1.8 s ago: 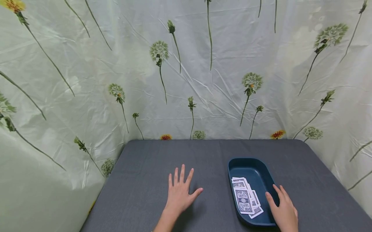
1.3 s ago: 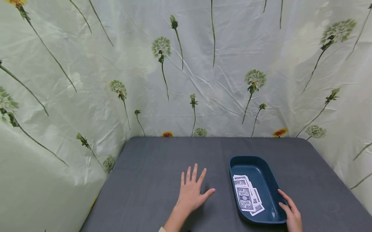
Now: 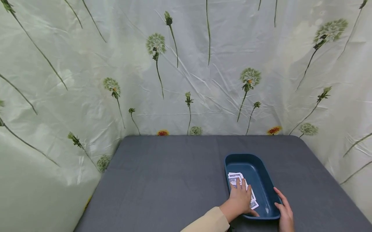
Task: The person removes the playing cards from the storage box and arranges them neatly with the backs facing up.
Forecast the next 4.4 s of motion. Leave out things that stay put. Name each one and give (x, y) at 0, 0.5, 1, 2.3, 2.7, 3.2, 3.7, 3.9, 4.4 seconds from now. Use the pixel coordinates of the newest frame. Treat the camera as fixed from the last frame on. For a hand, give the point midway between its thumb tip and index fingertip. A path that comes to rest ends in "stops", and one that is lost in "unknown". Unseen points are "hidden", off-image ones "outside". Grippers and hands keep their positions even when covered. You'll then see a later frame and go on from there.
blue-backed playing card: (242, 196) (244, 197) (245, 197) (255, 195) (249, 176) (226, 170) (218, 175) stops
left hand: (255, 203) (251, 205) (250, 206) (261, 203) (255, 184) (229, 175) (216, 176) stops

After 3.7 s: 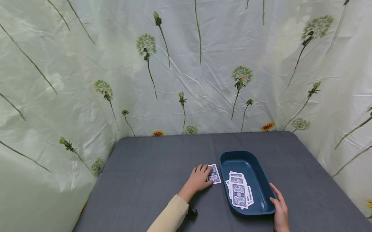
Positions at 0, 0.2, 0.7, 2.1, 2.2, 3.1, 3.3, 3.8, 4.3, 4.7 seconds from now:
blue-backed playing card: (239, 195) (239, 195) (239, 195) (239, 195) (239, 195) (241, 195) (241, 195) (242, 195) (244, 197) (247, 196)
left hand: (212, 175) (210, 177) (212, 176) (248, 183) (253, 189) (246, 202) (246, 201) (246, 201) (249, 202) (252, 203)

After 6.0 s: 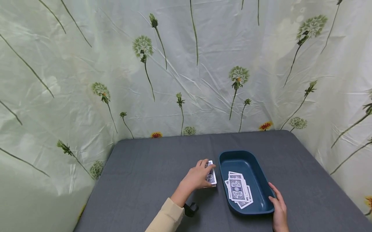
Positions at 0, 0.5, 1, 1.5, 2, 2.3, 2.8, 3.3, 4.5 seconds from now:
blue-backed playing card: (210, 173) (200, 181) stops
left hand: (213, 177) (201, 182) (201, 184) (202, 184) (203, 180) (211, 169) (244, 185) (248, 201) (242, 195)

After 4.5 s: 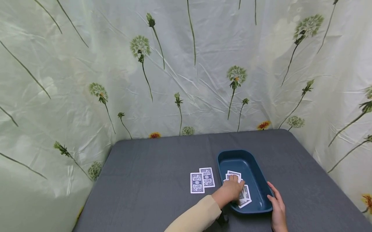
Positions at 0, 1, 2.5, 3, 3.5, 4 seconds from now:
blue-backed playing card: (237, 189) (237, 189) (191, 176) (176, 184) (179, 183) (179, 182)
left hand: (240, 194) (243, 196) (195, 180) (178, 187) (181, 186) (182, 187)

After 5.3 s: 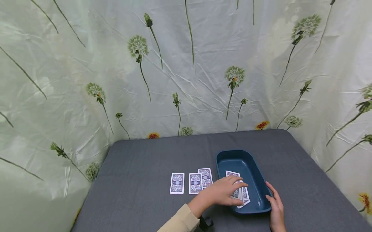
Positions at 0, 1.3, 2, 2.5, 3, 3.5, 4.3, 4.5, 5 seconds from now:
blue-backed playing card: (234, 189) (235, 190) (236, 191) (235, 191) (239, 194) (241, 194) (244, 194) (245, 190) (224, 175)
left hand: (245, 196) (241, 197) (241, 199) (241, 198) (244, 199) (245, 199) (250, 203) (250, 198) (229, 179)

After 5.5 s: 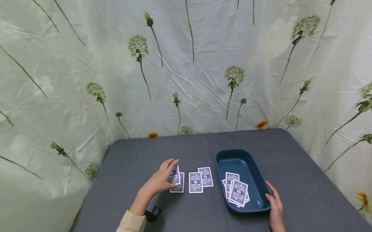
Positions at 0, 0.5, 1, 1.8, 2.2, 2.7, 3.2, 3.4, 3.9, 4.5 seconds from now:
blue-backed playing card: (174, 175) (158, 186) (161, 184) stops
left hand: (177, 175) (160, 188) (163, 186) (165, 184) (165, 184) (187, 171) (234, 190) (243, 198) stops

